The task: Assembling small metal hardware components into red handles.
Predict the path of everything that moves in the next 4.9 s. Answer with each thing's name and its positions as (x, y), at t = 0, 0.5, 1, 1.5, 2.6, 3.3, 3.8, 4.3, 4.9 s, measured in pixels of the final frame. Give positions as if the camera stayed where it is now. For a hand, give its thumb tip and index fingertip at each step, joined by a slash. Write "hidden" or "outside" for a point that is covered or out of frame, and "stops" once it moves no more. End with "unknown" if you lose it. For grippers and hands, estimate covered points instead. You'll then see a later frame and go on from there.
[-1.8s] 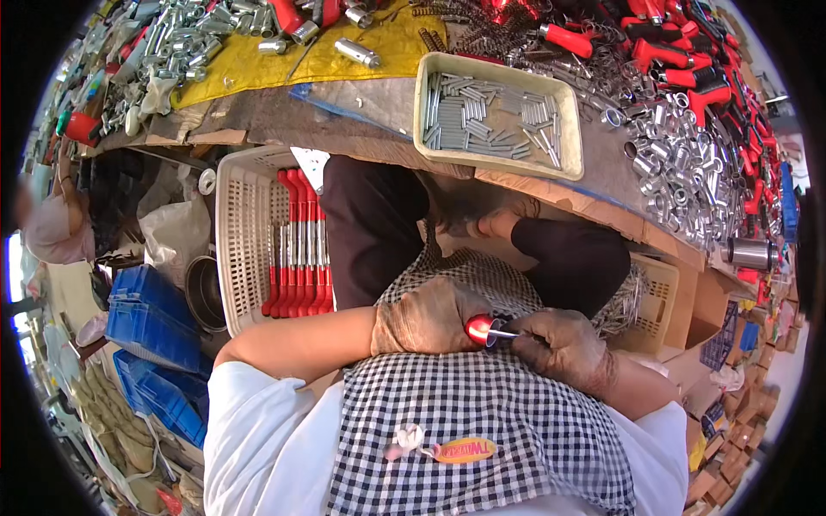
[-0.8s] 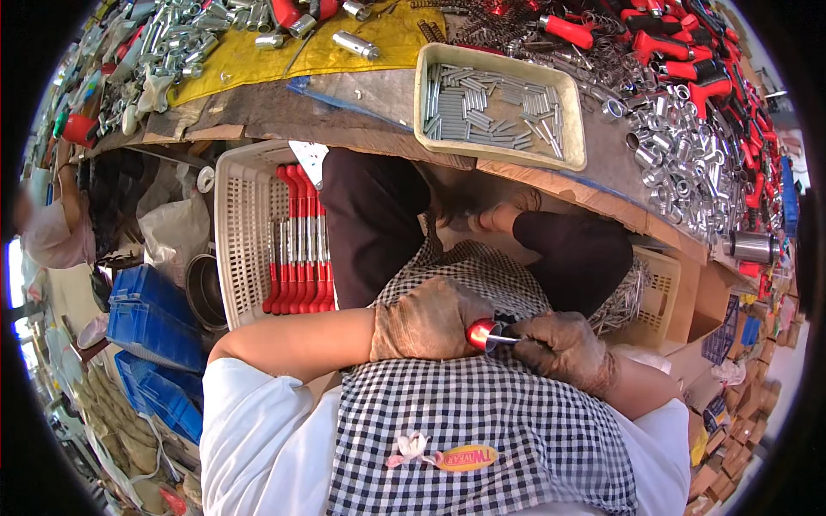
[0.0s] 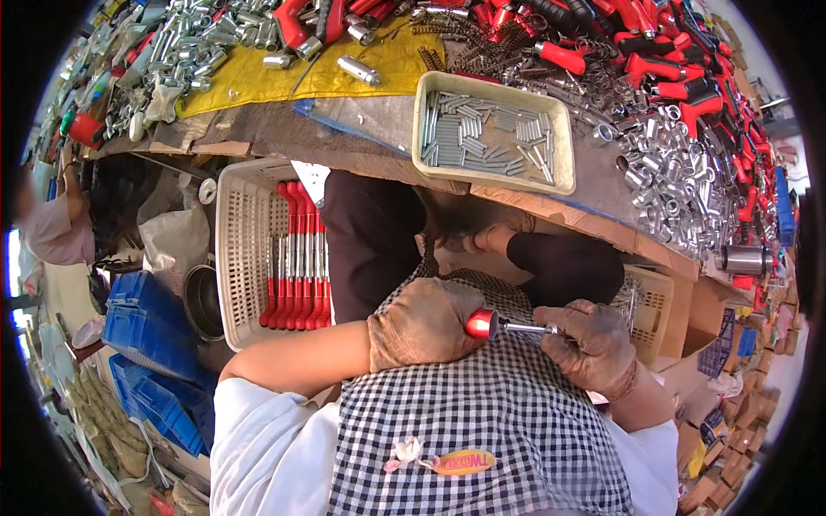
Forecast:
red cylindrical sleeve: (481, 325) (481, 337) (475, 336) (457, 323) (481, 327) (482, 341) (482, 349) (477, 354) (487, 315)
metal rod tool with collar: (542, 330) (523, 342) (520, 335) (528, 321) (519, 334) (514, 346) (512, 353) (507, 359) (523, 320)
left hand: (486, 335)/(470, 318) (489, 345)/(480, 327) (485, 350)/(487, 332) (479, 345)/(475, 335) (480, 339)/(471, 319) (472, 349)/(462, 329) (475, 354)/(466, 337) (468, 365)/(466, 343) (490, 334)/(479, 309)
right hand: (542, 338)/(545, 314) (524, 354)/(523, 329) (527, 350)/(526, 326) (533, 335)/(532, 311) (522, 350)/(515, 324) (517, 359)/(507, 340) (508, 364)/(501, 347) (504, 367)/(495, 355) (526, 340)/(519, 322)

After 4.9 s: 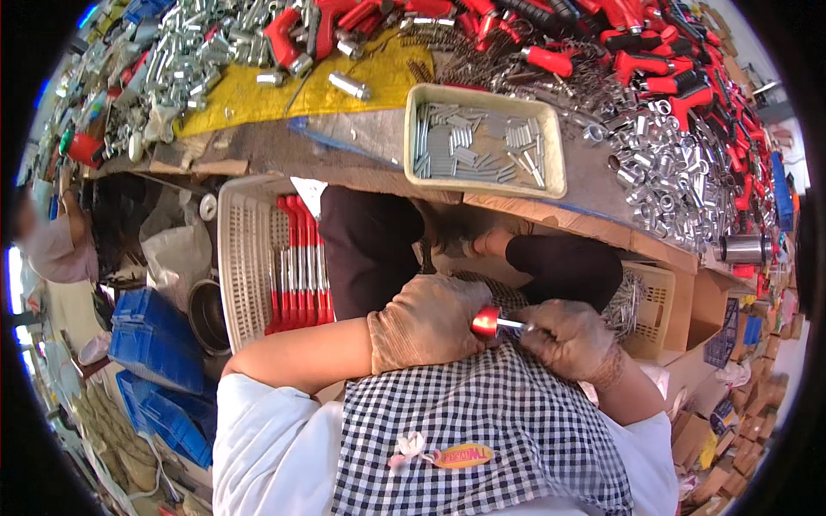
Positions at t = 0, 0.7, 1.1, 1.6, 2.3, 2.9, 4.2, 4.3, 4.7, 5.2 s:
red cylindrical sleeve: (485, 322) (496, 243) (495, 225) (487, 198) (475, 181) (487, 218) (457, 290) (458, 279) (463, 265) (470, 266)
metal rod tool with collar: (521, 326) (579, 262) (606, 221) (607, 176) (556, 233) (540, 263) (524, 309) (541, 302) (569, 304) (574, 295)
left hand: (489, 341)/(478, 317) (528, 264)/(524, 237) (526, 228)/(540, 213) (528, 214)/(512, 192) (521, 184)/(515, 168) (548, 247)/(528, 174) (523, 312)/(508, 270) (514, 286)/(492, 257) (502, 308)/(508, 256) (495, 300)/(510, 258)
right hand: (525, 345)/(518, 328) (582, 269)/(562, 257) (599, 230)/(590, 210) (588, 176)/(598, 163) (561, 255)/(543, 241) (546, 279)/(526, 270) (532, 326)/(518, 316) (548, 318)/(534, 314) (577, 323)/(569, 292) (584, 313)/(568, 289)

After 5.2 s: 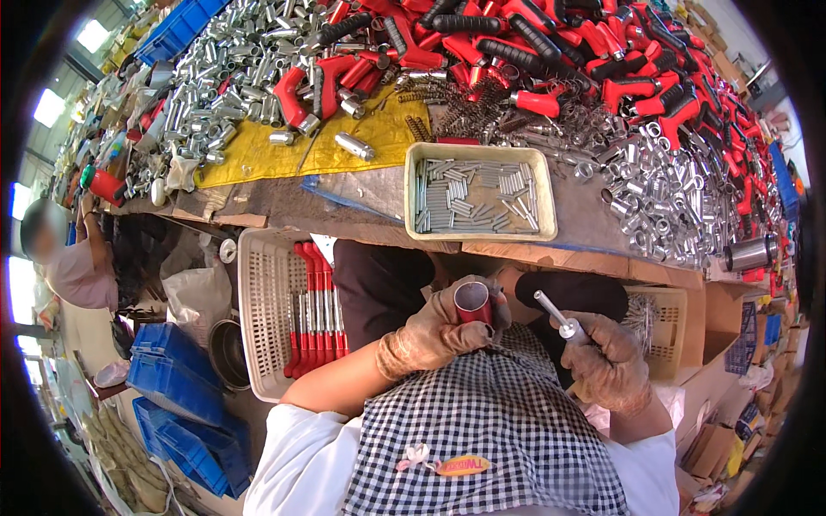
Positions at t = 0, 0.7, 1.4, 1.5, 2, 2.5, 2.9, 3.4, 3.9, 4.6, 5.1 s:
red cylindrical sleeve: (472, 304) (474, 318) (494, 378) (495, 379) (488, 395) (485, 388) (478, 336) (494, 196) (478, 189) stops
metal rod tool with collar: (565, 326) (539, 356) (542, 389) (544, 389) (531, 402) (528, 397) (551, 356) (628, 228) hidden hidden (620, 198)
slotted silver metal cylinder: (354, 146) (354, 146) (354, 146) (354, 146) (354, 146) (354, 146) (354, 146) (354, 146) (382, 147) (431, 152) (467, 183)
left hand: (487, 336)/(502, 297) (479, 358)/(487, 300) (501, 414)/(503, 367) (505, 416)/(503, 374) (501, 428)/(487, 391) (501, 420)/(488, 390) (496, 371)/(487, 326) (479, 205)/(486, 171) (384, 148)/(371, 140) (422, 152)/(418, 134) (440, 173)/(450, 162)
right hand: (575, 342)/(561, 321) (550, 377)/(541, 350) (554, 396)/(542, 375) (554, 397)/(541, 378) (540, 410)/(527, 392) (535, 406)/(524, 388) (566, 370)/(555, 344) (631, 238)/(631, 216) (589, 181)/(602, 159) (523, 124)/(515, 114) (637, 184)/(601, 181)

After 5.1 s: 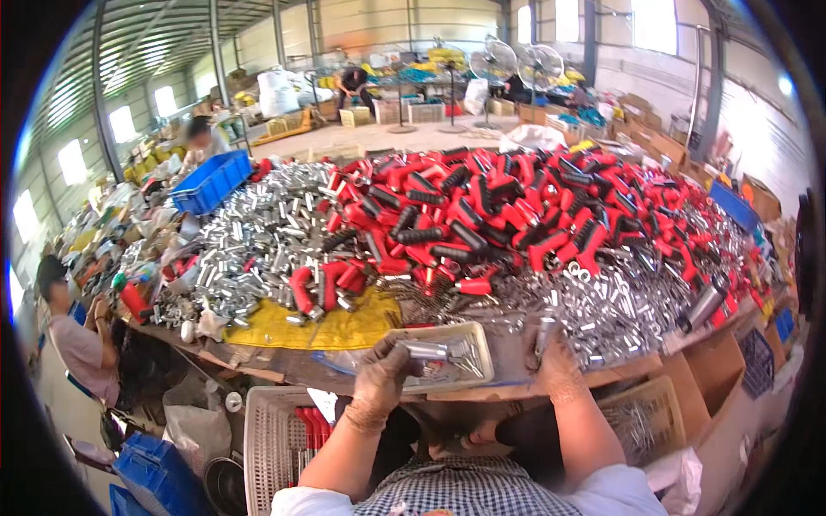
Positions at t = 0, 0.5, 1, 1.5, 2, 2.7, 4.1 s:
metal rod tool with collar: (543, 335) (504, 373) (495, 412) (512, 376) (523, 351) (516, 384) (534, 372)
slotted silver metal cylinder: (423, 350) (457, 360) (478, 408) (544, 335) (520, 334) (482, 381) (511, 362)
left hand: (406, 345)/(413, 338) (437, 354)/(445, 342) (491, 423)/(487, 407) (506, 337)/(494, 319) (486, 311)/(485, 294) (445, 400)/(456, 376) (531, 319)/(531, 299)
right hand: (551, 321)/(529, 328) (512, 372)/(503, 384) (494, 422)/(475, 379) (539, 348)/(536, 340) (514, 360)/(519, 343) (510, 392)/(500, 367) (518, 380)/(518, 360)

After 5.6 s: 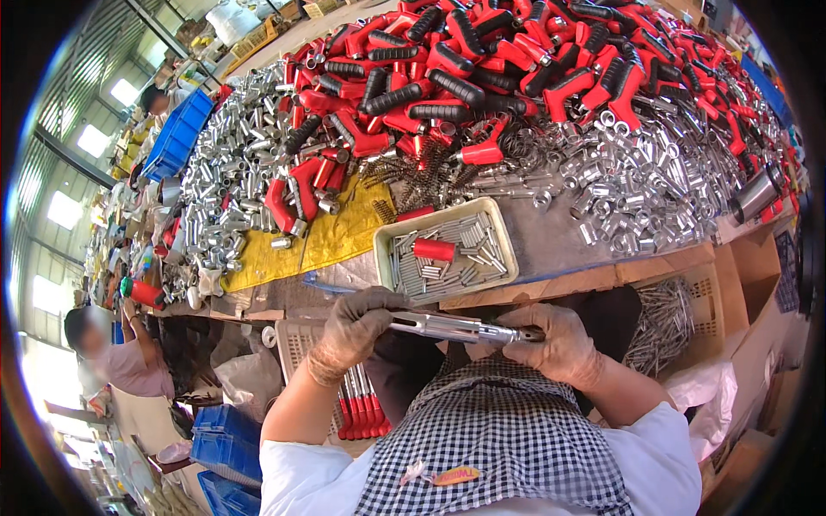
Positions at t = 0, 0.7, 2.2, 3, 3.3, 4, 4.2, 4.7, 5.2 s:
metal rod tool with collar: (523, 335) (502, 338) hidden hidden hidden (539, 323) (540, 298) (546, 294) (558, 317)
slotted silver metal cylinder: (454, 328) (456, 330) (501, 350) (497, 376) (503, 368) (504, 297) (513, 260) (525, 248) (545, 259)
left hand: (388, 315)/(406, 307) (441, 292)/(435, 278) (482, 364)/(482, 354) (475, 388)/(478, 356) (490, 392)/(490, 351) (362, 335)/(352, 327) (375, 328)/(357, 319) (359, 325)/(348, 322) (481, 235)/(490, 209)
right hand: (503, 358)/(505, 326) (487, 356)/(490, 318) (504, 368)/(504, 331) (507, 390)/(506, 335) (520, 389)/(506, 350) (538, 346)/(532, 308) (533, 320)/(536, 286) (538, 313)/(544, 289) (554, 345)/(551, 302)

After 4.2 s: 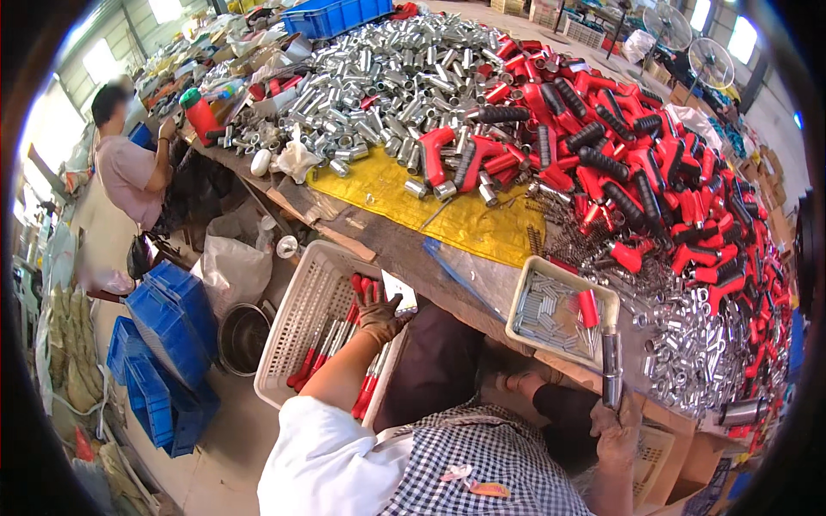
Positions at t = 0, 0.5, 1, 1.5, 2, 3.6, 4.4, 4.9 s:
red cylindrical sleeve: (589, 308) (589, 308) (589, 309) (589, 309) (562, 323) (553, 402) (538, 374) (548, 370)
metal rod tool with collar: (612, 392) (614, 392) (623, 414) (605, 414) (570, 421) hidden (529, 439) (531, 436)
slotted silver metal cylinder: (612, 353) (623, 350) (642, 369) (616, 370) (568, 375) (522, 424) (535, 412) (539, 410)
left hand: (411, 314)/(397, 294) (409, 306)/(397, 295) (593, 316)/(610, 301) (585, 292)/(601, 274) (547, 310)/(575, 286) (577, 366)/(567, 388) (543, 409)/(546, 368) (546, 401)/(556, 369)
right hand: (603, 406)/(608, 381) (606, 403)/(609, 385) (618, 433)/(616, 400) (604, 437)/(594, 399) (568, 439)/(555, 408) (497, 437)/(498, 442) (541, 426)/(506, 422) (544, 417)/(516, 430)

